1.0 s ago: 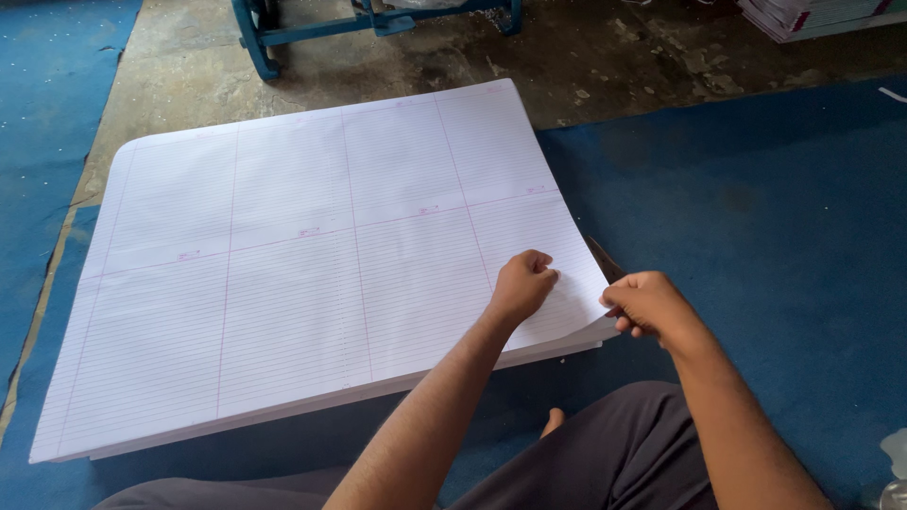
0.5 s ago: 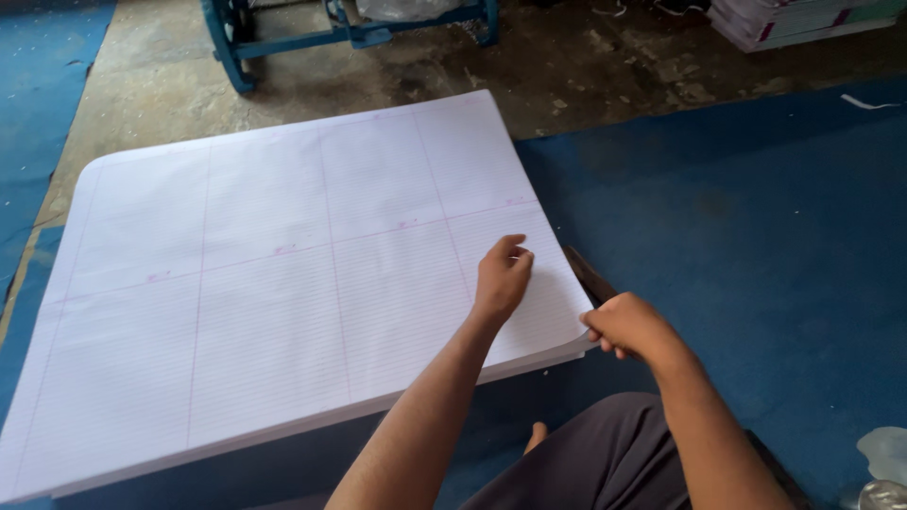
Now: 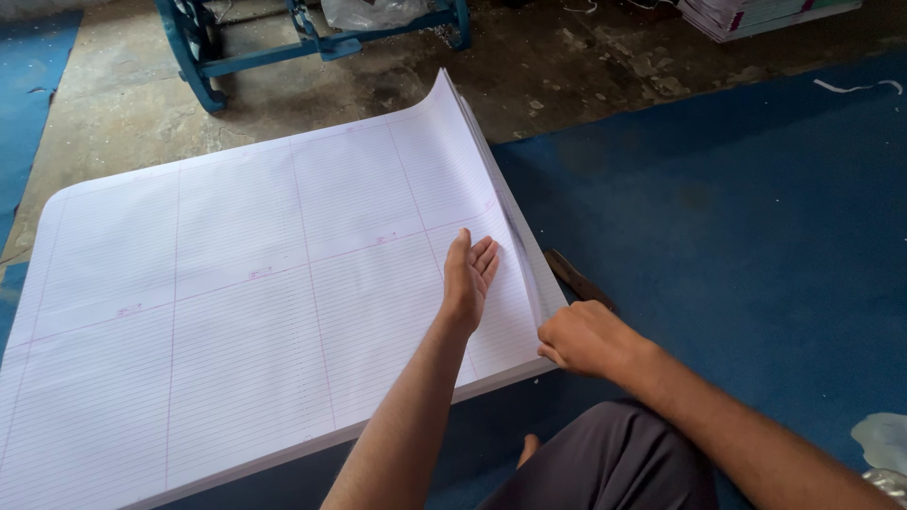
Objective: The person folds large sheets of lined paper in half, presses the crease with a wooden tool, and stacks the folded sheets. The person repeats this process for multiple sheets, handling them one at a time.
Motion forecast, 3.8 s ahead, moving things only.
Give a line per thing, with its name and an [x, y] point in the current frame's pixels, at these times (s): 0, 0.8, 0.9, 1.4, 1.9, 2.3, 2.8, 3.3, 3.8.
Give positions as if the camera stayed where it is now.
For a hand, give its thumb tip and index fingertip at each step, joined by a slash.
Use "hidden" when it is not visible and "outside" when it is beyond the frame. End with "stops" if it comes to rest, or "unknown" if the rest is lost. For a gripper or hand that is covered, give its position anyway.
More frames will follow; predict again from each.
left hand: [464, 232]/[467, 237] [427, 225]/[448, 230] [423, 227]/[446, 230] [422, 229]/[447, 228] [475, 220]/[464, 224] [479, 224]/[478, 224] [478, 230]/[485, 236] [482, 248]/[450, 211] [489, 229]/[489, 227]
right hand: [539, 353]/[560, 350] [547, 361]/[574, 358] stops

